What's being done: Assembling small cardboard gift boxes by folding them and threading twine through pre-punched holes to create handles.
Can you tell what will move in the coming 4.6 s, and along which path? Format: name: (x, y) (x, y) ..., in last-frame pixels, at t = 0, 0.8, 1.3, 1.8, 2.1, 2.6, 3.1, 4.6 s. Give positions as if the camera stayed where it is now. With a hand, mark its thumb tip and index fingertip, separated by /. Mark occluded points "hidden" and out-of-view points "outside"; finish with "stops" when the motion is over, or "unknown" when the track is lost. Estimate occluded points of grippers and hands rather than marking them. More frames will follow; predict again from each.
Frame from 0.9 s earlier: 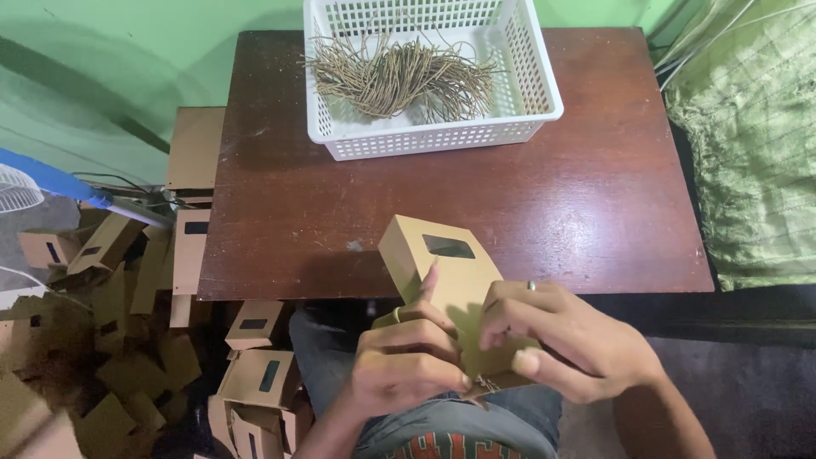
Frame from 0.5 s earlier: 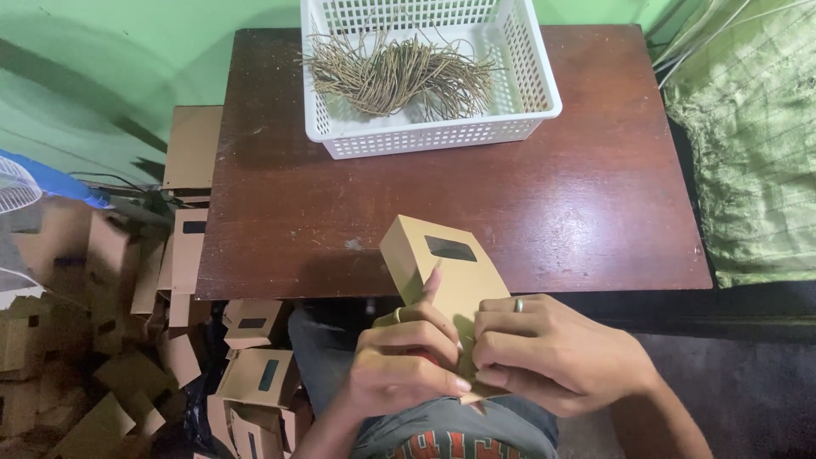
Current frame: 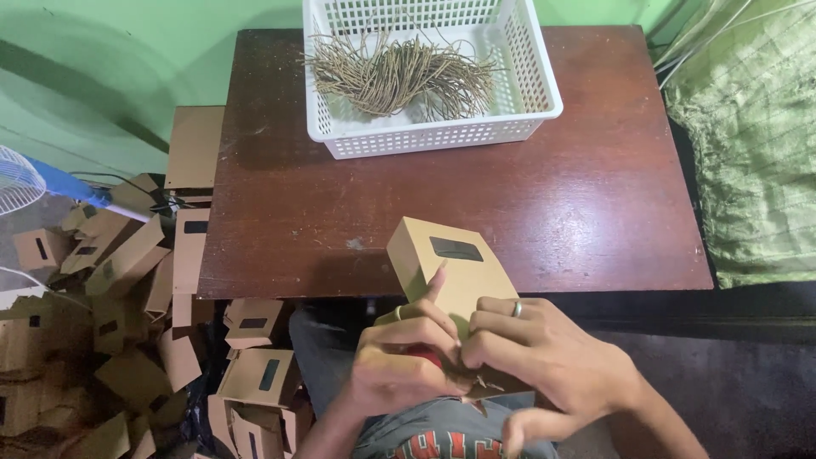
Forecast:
brown cardboard gift box with window: (459, 298) (459, 305) (452, 304) (445, 306) (441, 303) (448, 299) (458, 298) (447, 312)
short piece of twine: (479, 384) (476, 384) (473, 384) (466, 380) (466, 375) (457, 370) (460, 373) (419, 356)
left hand: (464, 391)/(461, 387) (460, 387)/(466, 400) (460, 382)/(457, 390) (431, 377)/(451, 382) (440, 376)/(450, 377) (443, 366)/(442, 381) (438, 360)/(443, 350) (438, 387)/(405, 364)
right hand: (505, 446)/(481, 372) (483, 399)/(492, 401) (497, 391)/(490, 378) (482, 362)/(485, 358) (491, 360)/(488, 360) (490, 362)/(487, 365) (482, 368)/(479, 365) (535, 444)/(485, 350)

